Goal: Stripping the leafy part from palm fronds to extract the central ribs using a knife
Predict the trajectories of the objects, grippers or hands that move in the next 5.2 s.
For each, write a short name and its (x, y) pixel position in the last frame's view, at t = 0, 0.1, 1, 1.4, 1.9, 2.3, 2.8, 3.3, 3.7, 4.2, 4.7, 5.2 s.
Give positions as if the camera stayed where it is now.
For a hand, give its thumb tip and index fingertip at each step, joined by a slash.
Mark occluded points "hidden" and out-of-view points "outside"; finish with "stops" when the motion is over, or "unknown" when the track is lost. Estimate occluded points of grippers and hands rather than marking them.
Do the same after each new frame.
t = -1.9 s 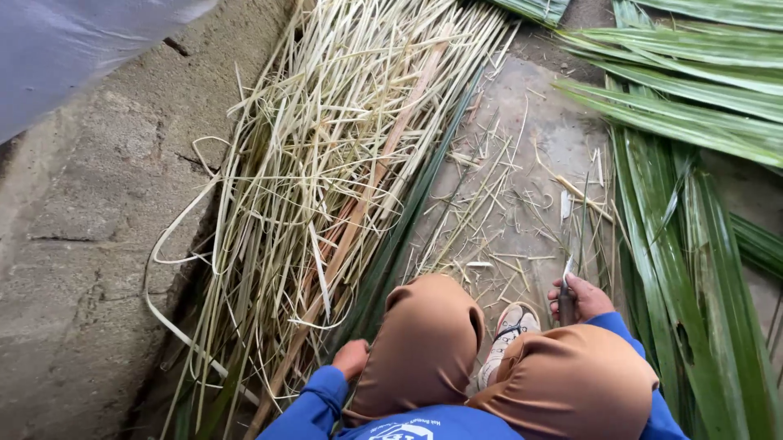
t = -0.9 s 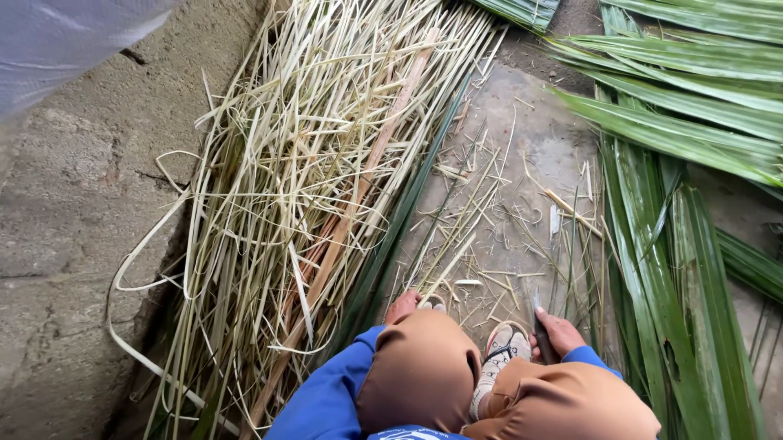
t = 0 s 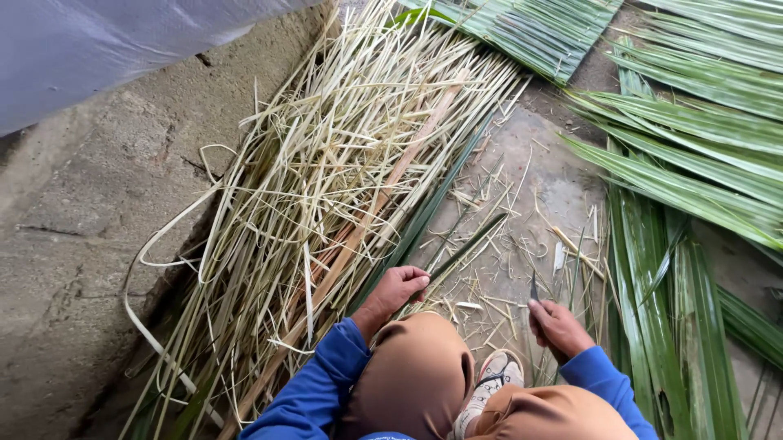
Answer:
small knife with wooden handle: (536, 303) (541, 285) (521, 221) (524, 217) (524, 210) (523, 211) (516, 216) (519, 217) (502, 224) (500, 223) (515, 199) (528, 199)
long palm rib, green with pale inner side: (455, 258) (455, 256) (462, 263) (465, 262) (465, 261) (465, 260) (465, 262) (468, 262) (474, 247) (484, 237) (489, 221) (500, 221)
left hand: (425, 282)/(429, 282) (428, 279)/(431, 278) (437, 288)/(436, 296) (440, 284)/(438, 293) (440, 285)/(439, 295) (439, 286)/(438, 296) (439, 285)/(438, 295) (444, 283)/(442, 292) (458, 264)/(455, 272) (472, 243)/(472, 253) (423, 292)/(430, 306) (438, 283)/(444, 298)
right hand: (531, 303)/(536, 323) (532, 281)/(534, 304) (500, 217)/(507, 245) (505, 211)/(511, 237) (498, 210)/(507, 230) (500, 212)/(511, 230) (496, 217)/(517, 237) (493, 222)/(515, 235) (472, 236)/(502, 240) (477, 231)/(499, 245) (495, 201)/(509, 220) (500, 202)/(523, 219)

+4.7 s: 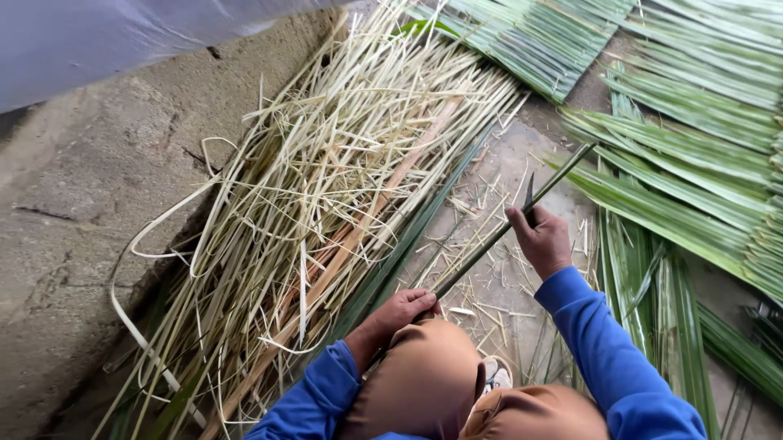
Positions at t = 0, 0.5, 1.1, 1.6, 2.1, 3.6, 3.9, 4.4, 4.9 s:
small knife with wooden handle: (529, 210) (540, 212) (497, 238) (539, 212) (539, 219) (550, 220) (516, 233) (500, 246) (524, 220)
long palm rib, green with pale inner side: (502, 231) (513, 231) (530, 197) (554, 203) (577, 184) (607, 173) (589, 160) (587, 157) (587, 169)
left hand: (431, 297)/(438, 311) (448, 289)/(453, 305) (476, 252)/(479, 266) (438, 295)/(439, 309) (455, 286)/(457, 306) (439, 304)/(431, 328) (457, 283)/(452, 312) (482, 262)/(476, 292) (472, 275)/(477, 290)
right hand: (509, 211)/(521, 231) (513, 212)/(534, 230) (472, 247)/(496, 255) (534, 212)/(527, 244) (517, 220)/(528, 238) (523, 218)/(539, 236) (491, 238)/(516, 253) (482, 253)/(506, 266) (512, 221)/(517, 246)

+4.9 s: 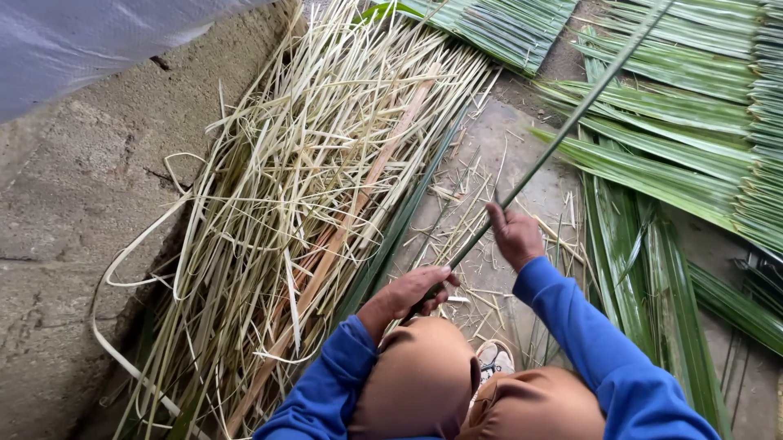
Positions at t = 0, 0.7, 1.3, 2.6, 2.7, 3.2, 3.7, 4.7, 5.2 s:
small knife with wooden handle: (497, 205) (522, 210) (493, 234) (521, 217) (521, 217) (515, 224) (534, 202) (506, 217) (493, 224)
long palm rib, green with pale inner side: (551, 148) (576, 152) (571, 145) (586, 154) (586, 154) (585, 152) (589, 152) (568, 151) (558, 148)
left hand: (446, 269)/(454, 283) (451, 277)/(456, 296) (466, 256)/(469, 274) (456, 269)/(458, 291) (457, 270)/(460, 292) (458, 268)/(463, 290) (456, 263)/(461, 279) (447, 274)/(448, 293) (465, 254)/(467, 266)
right hand: (483, 208)/(494, 233) (496, 213)/(515, 231) (469, 239)/(494, 253) (495, 219)/(513, 234) (496, 219)/(513, 236) (489, 225)/(508, 240) (507, 200)/(524, 220) (477, 223)/(502, 237) (470, 229)/(494, 243)

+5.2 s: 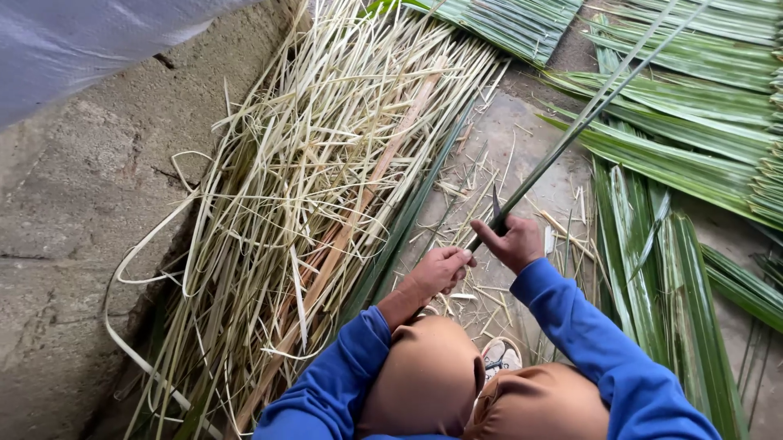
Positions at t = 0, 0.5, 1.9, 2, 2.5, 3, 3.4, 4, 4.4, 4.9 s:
small knife with wooden handle: (498, 219) (534, 185) (502, 207) (506, 204) (489, 230) (480, 239) (483, 261) (486, 294) (496, 300) (497, 312)
long palm rib, green with pale inner side: (565, 141) (546, 172) (531, 169) (533, 169) (535, 169) (527, 187) (518, 182) (582, 163) stops
thin green split palm strip: hidden hidden hidden hidden hidden hidden hidden (515, 162) (506, 168) (537, 149)
left hand: (469, 249)/(471, 262) (407, 307)/(398, 329) (427, 290)/(423, 309) (424, 292)/(419, 313) (450, 263)/(449, 288) (455, 267)/(458, 288) (456, 257)/(464, 276) (455, 284)/(458, 294) (443, 308)/(434, 315) (528, 257)/(516, 255)
right hand: (474, 225)/(499, 238) (504, 187)/(529, 204) (477, 211)/(502, 226) (479, 208)/(502, 225) (470, 229)/(489, 248) (483, 229)/(488, 264) (473, 246)/(482, 281) (490, 290)/(511, 324) (499, 299)/(517, 325) (490, 312)/(514, 328)

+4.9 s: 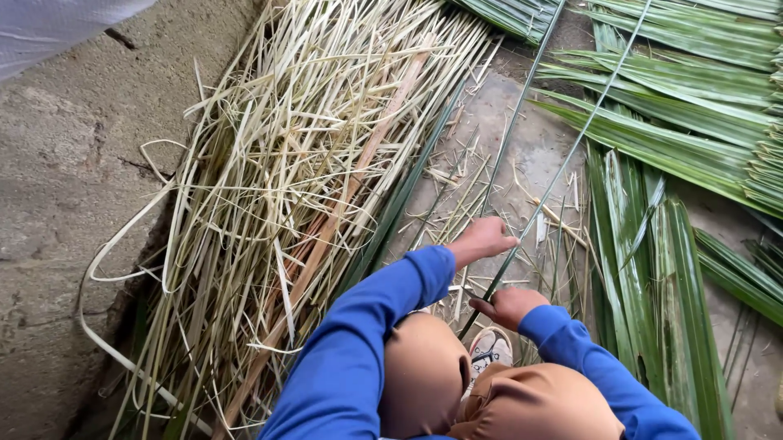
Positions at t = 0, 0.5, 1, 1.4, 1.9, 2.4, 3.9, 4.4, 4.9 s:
small knife with wooden handle: (482, 301) (490, 297) (548, 257) (516, 241) (500, 246) (483, 292) (480, 322) (506, 278) (502, 285)
long palm rib, green with pale inner side: (575, 145) (578, 135) (542, 164) (549, 158) (530, 159) (519, 151) (510, 160) (496, 159) (495, 151)
left hand: (514, 244)/(503, 242) (524, 237)/(524, 244) (535, 203)/(541, 206) (528, 195)/(541, 199) (518, 188)/(528, 190) (507, 181)/(518, 183) (499, 181)/(512, 182) (470, 204)/(484, 221) (427, 308)/(427, 308)
right hand: (474, 301)/(499, 317) (485, 299)/(505, 316) (556, 256)/(552, 288) (526, 236)/(536, 260) (510, 244)/(524, 267) (491, 291)/(507, 299) (481, 316)/(500, 318) (503, 282)/(522, 296) (498, 297)/(508, 289)

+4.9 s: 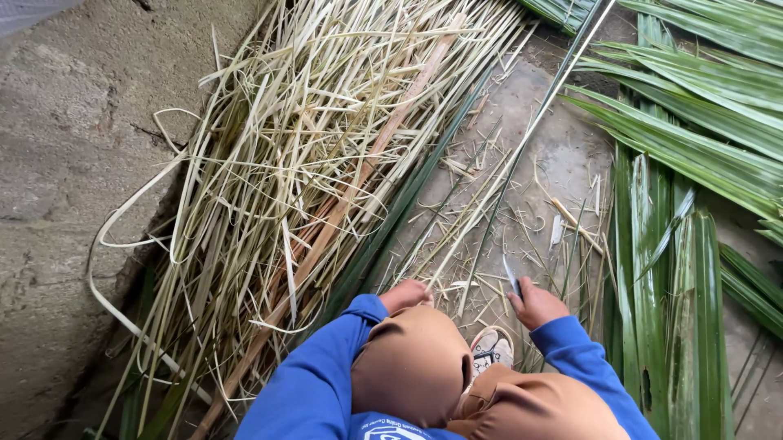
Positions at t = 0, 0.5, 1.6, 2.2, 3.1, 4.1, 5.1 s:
small knife with wooden handle: (515, 286) (508, 268) (546, 240) (534, 254) (515, 274) (550, 248) (556, 236)
long palm rib, green with pale inner side: (522, 147) (541, 121) (635, 131) (643, 137) (627, 134) (635, 159) (588, 181)
left hand: (433, 300)/(433, 300) (434, 279)/(443, 260) (432, 300)/(432, 301) (486, 250)/(490, 255) (477, 262)/(480, 268) (448, 281)/(445, 287) (371, 317)/(367, 321)
right hand: (510, 298)/(520, 291) (512, 270)/(495, 262) (548, 212)/(540, 203) (530, 230)/(523, 227) (500, 249)/(499, 245) (538, 223)/(540, 225) (550, 206)/(554, 209)

